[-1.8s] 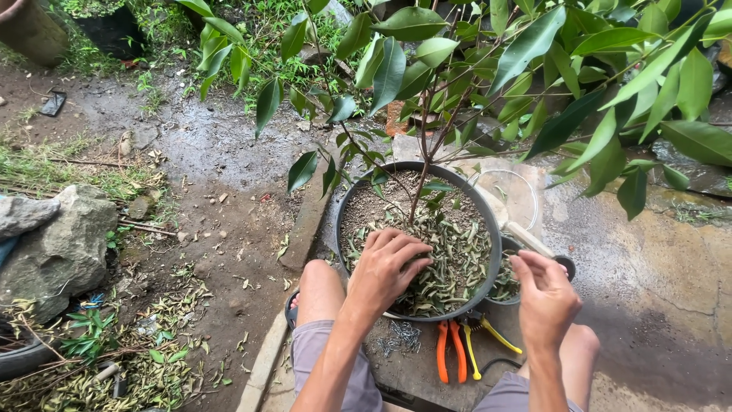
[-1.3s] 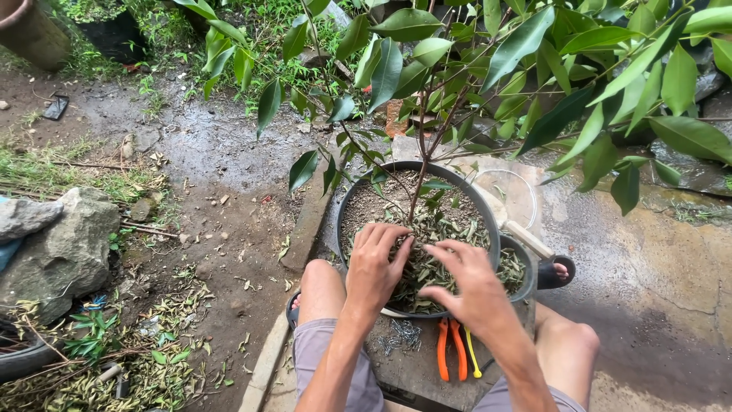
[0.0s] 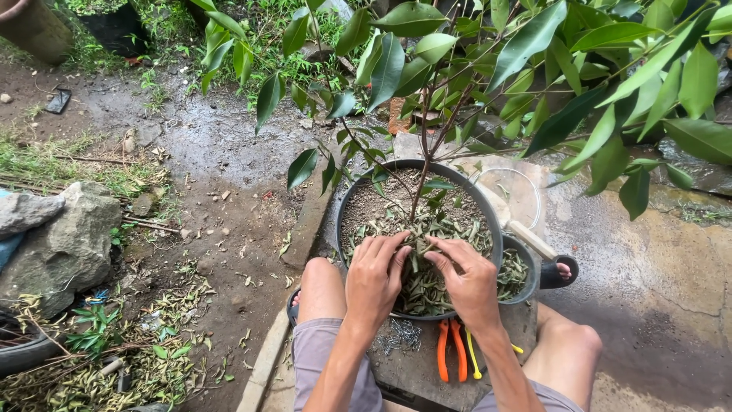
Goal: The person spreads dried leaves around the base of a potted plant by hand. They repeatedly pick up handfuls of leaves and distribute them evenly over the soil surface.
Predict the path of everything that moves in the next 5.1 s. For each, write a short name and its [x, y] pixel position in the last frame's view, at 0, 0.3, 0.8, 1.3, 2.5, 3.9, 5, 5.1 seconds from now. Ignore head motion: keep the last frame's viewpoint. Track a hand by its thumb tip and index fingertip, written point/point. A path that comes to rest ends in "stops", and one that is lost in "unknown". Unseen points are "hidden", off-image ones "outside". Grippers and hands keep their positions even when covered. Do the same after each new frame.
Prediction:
left hand: [408, 248]/[410, 233] [412, 250]/[410, 239] [413, 250]/[411, 241] [422, 256]/[418, 234] [407, 276]/[388, 233] [428, 263]/[421, 231] [420, 254]/[418, 240] [424, 258]/[420, 239]
right hand: [426, 254]/[425, 241] [427, 258]/[430, 247] [444, 255]/[437, 242] [442, 254]/[444, 241] [425, 268]/[417, 239] [435, 253]/[429, 239] [441, 259]/[441, 250] [448, 261]/[448, 251]

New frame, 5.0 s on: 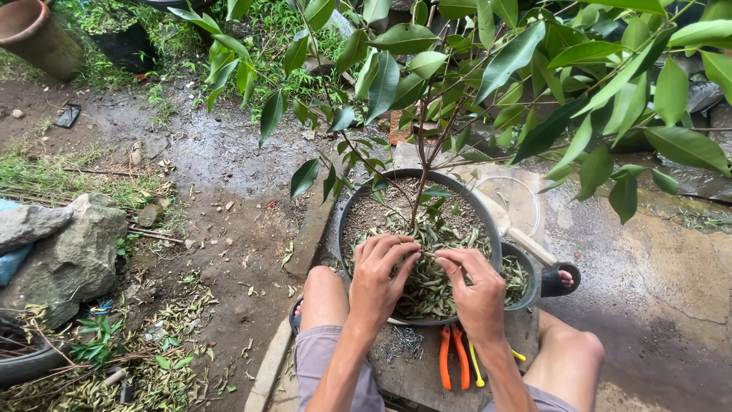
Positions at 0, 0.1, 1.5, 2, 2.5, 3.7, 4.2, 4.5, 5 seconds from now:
dried leaves: [427, 278] [429, 277] [432, 262] [436, 266] [423, 271] [420, 275] [416, 277] [421, 272] [414, 280]
left hand: [419, 258]/[417, 244] [422, 262]/[418, 244] [415, 251]/[412, 246] [419, 252]/[420, 247] [422, 263]/[419, 252] [414, 290]/[400, 246] [388, 272]/[399, 245] [402, 291]/[386, 242] [387, 257]/[405, 236]
right hand: [439, 263]/[440, 255] [446, 265]/[446, 255] [650, 268]/[636, 262] [656, 278]/[642, 281] [434, 268]/[438, 243] [423, 280]/[422, 252] [437, 270]/[427, 247] [442, 270]/[447, 237] [420, 294]/[412, 257]

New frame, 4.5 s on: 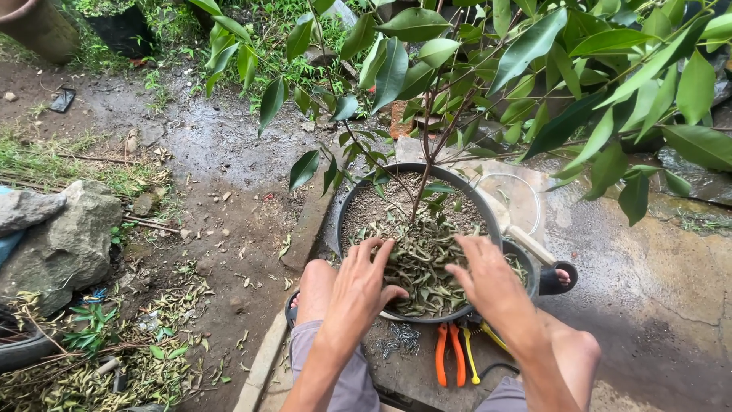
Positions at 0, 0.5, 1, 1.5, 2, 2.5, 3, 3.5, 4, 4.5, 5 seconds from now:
dried leaves: [424, 270] [418, 278] [421, 282] [423, 275] [439, 273] [439, 275] [436, 274] [435, 274] [435, 273] [435, 274] [425, 275]
left hand: [405, 289]/[390, 239] [390, 254]/[410, 233] [390, 263]/[415, 274] [400, 246]/[409, 238] [407, 250]/[411, 237] [418, 261]/[422, 245] [410, 249]/[415, 242] [409, 248]/[414, 242] [408, 247]/[413, 244] [407, 248]/[414, 241] [406, 250]/[411, 234]
right hand: [446, 269]/[452, 236] [424, 293]/[416, 255] [421, 265]/[415, 260] [440, 258]/[434, 248] [519, 267]/[516, 253] [484, 258]/[477, 238] [467, 268]/[464, 247] [460, 251]/[454, 235] [465, 280]/[459, 264] [458, 268]/[451, 249] [439, 263]/[438, 242]

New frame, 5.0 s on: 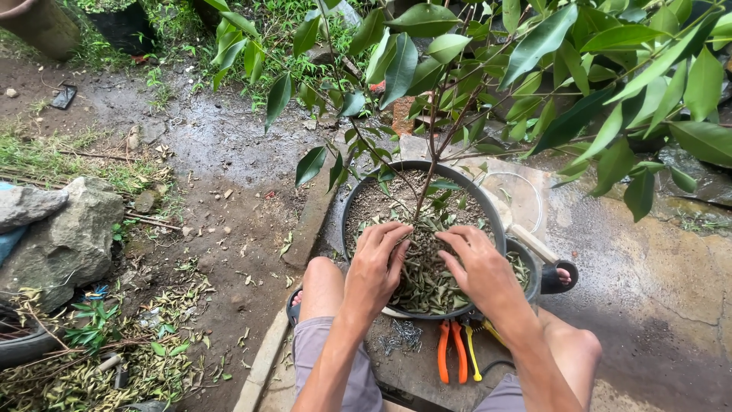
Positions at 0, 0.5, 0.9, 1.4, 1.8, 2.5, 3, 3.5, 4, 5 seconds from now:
left hand: [407, 245]/[411, 229] [399, 278]/[404, 239] [401, 263]/[409, 226] [389, 282]/[392, 240] [418, 257]/[415, 220] [415, 248]/[422, 231] [409, 249]/[419, 232] [402, 244]/[414, 226] [404, 241]/[405, 221] [419, 251]/[421, 236]
right hand: [440, 258]/[438, 237] [428, 283]/[425, 241] [419, 277]/[421, 237] [437, 296]/[440, 252] [431, 279]/[434, 255] [443, 255]/[441, 240] [430, 261]/[431, 242] [423, 271]/[422, 246] [420, 287]/[415, 261] [436, 253]/[426, 236]

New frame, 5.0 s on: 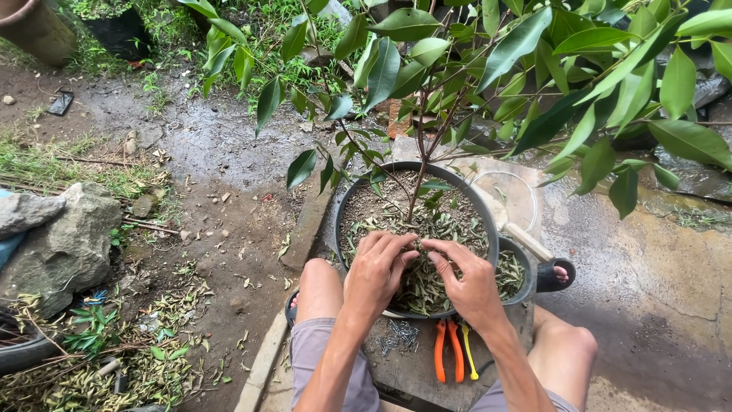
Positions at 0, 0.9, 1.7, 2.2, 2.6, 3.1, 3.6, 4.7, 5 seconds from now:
dried leaves: [422, 269] [425, 270] [443, 268] [423, 269] stops
left hand: [414, 253]/[416, 238] [429, 268]/[422, 240] [420, 256]/[418, 244] [402, 241]/[393, 220] [396, 242]/[389, 222] [401, 293]/[400, 239] [399, 272]/[405, 240] [414, 257]/[417, 235] [411, 255]/[415, 238]
right hand: [432, 255]/[421, 238] [437, 254]/[432, 238] [514, 272]/[520, 255] [427, 229]/[442, 209] [424, 272]/[423, 246] [428, 261]/[425, 230] [423, 287]/[426, 239] [431, 246]/[422, 239] [423, 250]/[419, 244]

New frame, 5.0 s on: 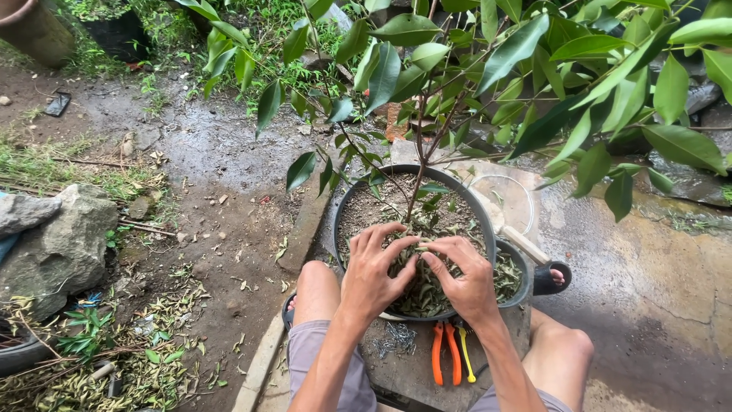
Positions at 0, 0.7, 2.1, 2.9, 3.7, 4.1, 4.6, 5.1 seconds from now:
dried leaves: [421, 272] [426, 273] [412, 271] [411, 275] [417, 267] [413, 271] [406, 274] [407, 275]
left hand: [415, 258]/[418, 241] [419, 267]/[422, 239] [403, 260]/[398, 232] [390, 286]/[397, 255] [399, 265]/[403, 238] [406, 250]/[410, 238] [392, 238]/[398, 237] [391, 240]/[398, 241]
right hand: [427, 253]/[422, 247] [438, 254]/[434, 246] [407, 300]/[408, 250] [411, 310]/[413, 253] [433, 285]/[431, 250] [421, 259]/[416, 250] [395, 290]/[394, 274] [410, 268]/[411, 271]

